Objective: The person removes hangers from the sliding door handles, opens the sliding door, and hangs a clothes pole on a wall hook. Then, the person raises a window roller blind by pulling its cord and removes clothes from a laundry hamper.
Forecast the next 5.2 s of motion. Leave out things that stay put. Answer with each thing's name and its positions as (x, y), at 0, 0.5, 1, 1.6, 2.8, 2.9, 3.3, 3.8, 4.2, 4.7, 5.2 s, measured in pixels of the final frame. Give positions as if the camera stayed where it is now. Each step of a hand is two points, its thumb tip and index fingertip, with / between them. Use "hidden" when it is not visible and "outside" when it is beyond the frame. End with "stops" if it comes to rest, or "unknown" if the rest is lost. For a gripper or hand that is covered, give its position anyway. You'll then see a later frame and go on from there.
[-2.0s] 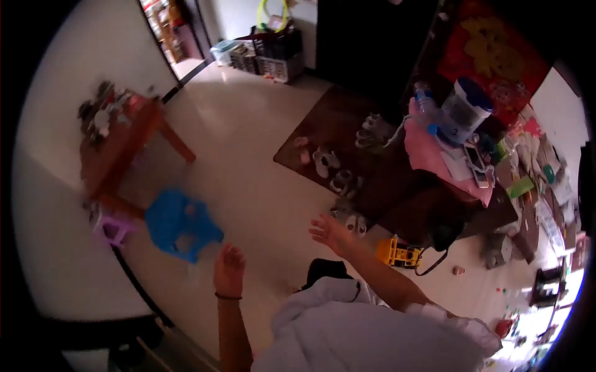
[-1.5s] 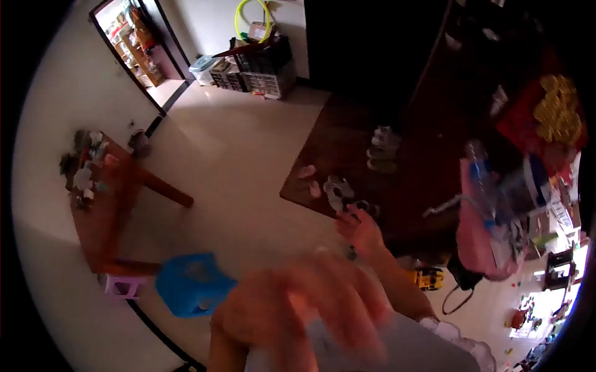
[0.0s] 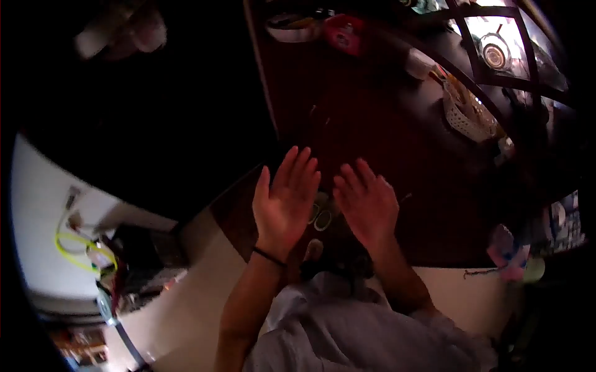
left hand: (266, 166)/(294, 148) (327, 90)/(355, 89) (340, 83)/(364, 86) (333, 86)/(359, 90) (353, 98)/(377, 103) (360, 102)/(384, 107) (391, 124)/(413, 129) (395, 125)/(418, 131) (387, 126)/(408, 128) (390, 143)/(403, 160) (404, 237)/(410, 257)
right hand: (381, 180)/(358, 165) (401, 132)/(392, 115) (394, 125)/(393, 111) (398, 135)/(396, 121) (419, 156)/(418, 141) (425, 162)/(424, 147) (453, 199)/(451, 177) (449, 197)/(448, 175) (446, 185)/(442, 162) (404, 264)/(413, 250) outside

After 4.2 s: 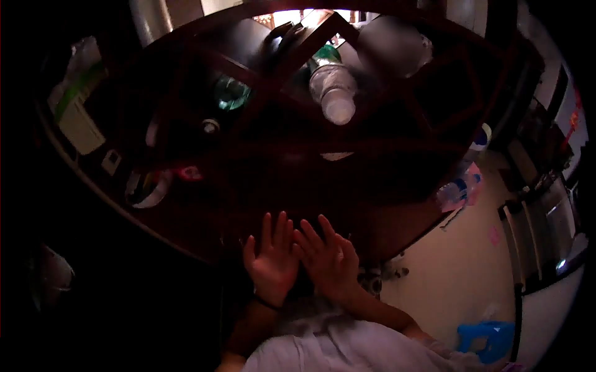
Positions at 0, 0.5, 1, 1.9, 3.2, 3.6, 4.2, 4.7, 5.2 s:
left hand: (249, 237)/(268, 215) (268, 241)/(292, 239) (350, 300)/(370, 301) (499, 245)/(504, 244) (441, 102)/(440, 101) (425, 77)/(426, 77) (391, 57)/(392, 57) (378, 46)/(380, 47) (363, 41)/(364, 42)
right hand: (343, 234)/(323, 216) (368, 320)/(367, 296) outside (535, 285)/(533, 274) (477, 104)/(473, 102) (454, 84)/(450, 83) (419, 57)/(416, 57) (405, 50)/(402, 50) (388, 39)/(386, 40)

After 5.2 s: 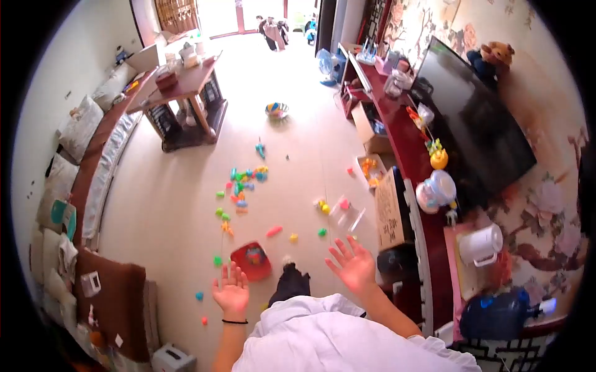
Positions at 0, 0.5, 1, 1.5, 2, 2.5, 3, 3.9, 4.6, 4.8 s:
left hand: (215, 277)/(225, 266) (263, 120)/(274, 117) (272, 74)/(278, 75) (291, 50)/(296, 52) (301, 64)/(299, 66) (295, 62)/(295, 63) (294, 61)/(294, 62) (292, 64)/(292, 66) (256, 30)/(257, 32) (245, 29)/(247, 30)
right hand: (362, 248)/(350, 239) (346, 127)/(339, 127) (328, 66)/(324, 70) (319, 60)/(318, 64) (319, 67)/(321, 69) (318, 82)/(322, 81) (319, 83)/(324, 81) (295, 56)/(295, 61) (274, 22)/(273, 25) (263, 19)/(262, 22)

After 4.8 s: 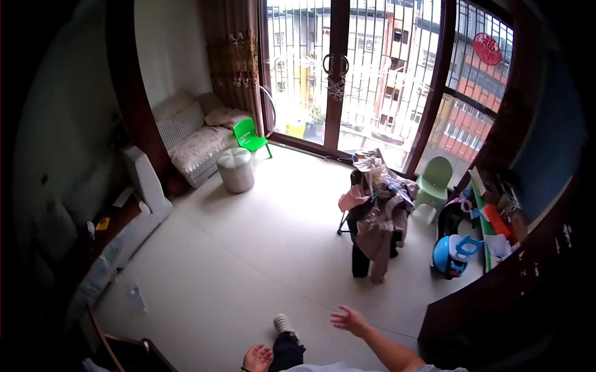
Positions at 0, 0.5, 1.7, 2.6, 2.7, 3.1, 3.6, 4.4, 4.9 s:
bunch of pale wire hangers: hidden (339, 90) (339, 90) (350, 86) (350, 85) (348, 80) (353, 89) (334, 95) (305, 91)
left sliding glass door: (300, 74) (300, 74) (300, 74) (318, 54) stops
left hand: (254, 345)/(262, 346) (261, 200)/(266, 203) (300, 111)/(302, 114) (334, 83)/(333, 86) (334, 82)/(333, 85) (333, 83)/(333, 85) (332, 83)/(332, 83) (323, 81)/(326, 83) (308, 80)/(308, 82)
right hand: (344, 307)/(339, 307) (333, 212)/(329, 217) (340, 109)/(340, 112) (349, 83)/(350, 82) (350, 83)/(350, 82) (347, 77)/(347, 77) (354, 85)/(353, 84) (338, 89)/(337, 88) (310, 90)/(308, 87)

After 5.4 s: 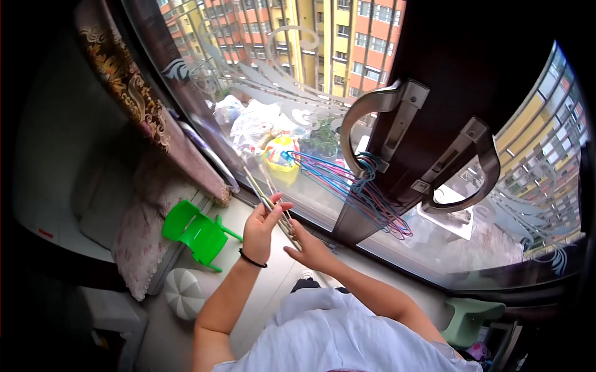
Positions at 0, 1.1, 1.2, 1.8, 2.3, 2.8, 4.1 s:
bunch of pale wire hangers: (281, 219) (346, 228) (347, 227) (371, 212) (396, 210) stops
left hand: (280, 209)/(281, 196) (351, 197)/(358, 177) (350, 196)/(351, 178) (371, 170)/(334, 130) (376, 168)/(335, 132) (362, 139)/(347, 117) (384, 173)/(392, 156)
right hand: (286, 249)/(292, 221) (349, 212)/(344, 218) (347, 215)/(342, 220) (358, 219)/(365, 196) (379, 218)/(380, 203) (465, 202)/(484, 194) (425, 199)/(430, 193)

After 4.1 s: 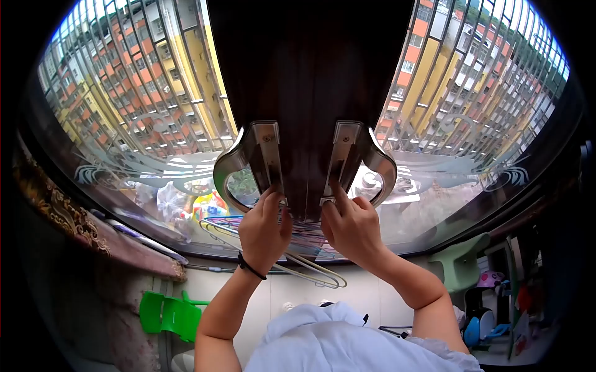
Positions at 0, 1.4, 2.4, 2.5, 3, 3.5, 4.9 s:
left sliding glass door: (158, 139) (136, 154) (99, 174) (96, 171) (90, 181) (128, 194) (128, 194)
right sliding glass door: (442, 144) (469, 163) (508, 188) (511, 189) (505, 196) (513, 195) (534, 180)
left hand: (281, 211)/(279, 194) (193, 183)/(180, 178) (124, 192)/(111, 189) (130, 190)/(110, 185) (133, 186)/(115, 172) (183, 213)/(176, 199) (304, 220)/(298, 208)
right hand: (333, 217)/(334, 210) (422, 180)/(421, 184) (496, 180)/(493, 187) (497, 183)/(497, 185) (487, 179)/(497, 179) (498, 188)/(506, 189) (522, 184)/(527, 176)

